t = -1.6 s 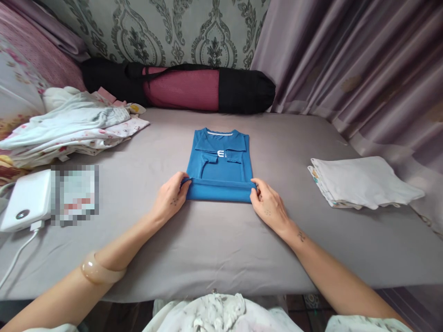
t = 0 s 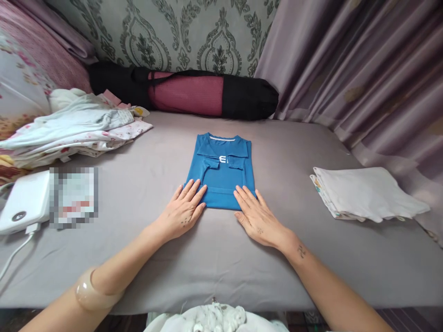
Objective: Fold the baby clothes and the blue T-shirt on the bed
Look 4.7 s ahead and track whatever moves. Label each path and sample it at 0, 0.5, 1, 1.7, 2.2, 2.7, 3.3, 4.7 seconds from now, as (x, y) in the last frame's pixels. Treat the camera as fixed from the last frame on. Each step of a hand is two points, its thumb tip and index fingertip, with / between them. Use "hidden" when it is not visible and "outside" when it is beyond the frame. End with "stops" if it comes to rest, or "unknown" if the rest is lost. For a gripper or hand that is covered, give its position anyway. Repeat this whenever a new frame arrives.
blue T-shirt: (221, 172) (221, 173) (222, 173) (222, 171) (223, 193) (222, 177) (224, 166) (223, 167)
left hand: (204, 204)/(207, 187) (201, 207)/(204, 185) (202, 201)/(201, 201) (185, 195)/(203, 189) (181, 218)/(197, 217) (198, 167)/(196, 170) (198, 150)/(197, 149) (221, 160)/(218, 150)
right hand: (236, 214)/(233, 192) (240, 211)/(239, 188) (239, 210)/(237, 190) (256, 201)/(235, 191) (266, 230)/(241, 223) (249, 174)/(249, 176) (251, 153)/(252, 155) (224, 162)/(222, 151)

